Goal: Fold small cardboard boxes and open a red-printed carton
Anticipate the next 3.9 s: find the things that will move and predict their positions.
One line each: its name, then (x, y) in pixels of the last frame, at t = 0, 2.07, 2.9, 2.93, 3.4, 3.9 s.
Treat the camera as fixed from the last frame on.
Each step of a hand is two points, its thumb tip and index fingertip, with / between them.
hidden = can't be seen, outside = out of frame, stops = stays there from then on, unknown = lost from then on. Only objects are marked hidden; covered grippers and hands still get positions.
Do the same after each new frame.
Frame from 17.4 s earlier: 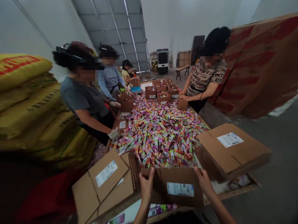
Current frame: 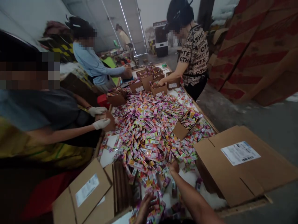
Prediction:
left hand: (151, 193)/(152, 192) outside unknown
right hand: (169, 163)/(170, 162) (167, 162)/(168, 158) (172, 119)/(173, 120) (171, 124)/(172, 125) (235, 142)/(247, 143) (239, 151)/(248, 147)

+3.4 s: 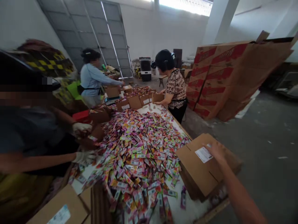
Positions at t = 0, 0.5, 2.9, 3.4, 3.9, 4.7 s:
small brown cardboard box with white label: (206, 161) (209, 162) (151, 213) (154, 213) (154, 221) (153, 215)
right hand: (206, 147)/(213, 147) (209, 153)/(214, 150) (195, 166)/(199, 158) (168, 197)/(162, 185) (167, 207)/(162, 200) (165, 205)/(163, 190)

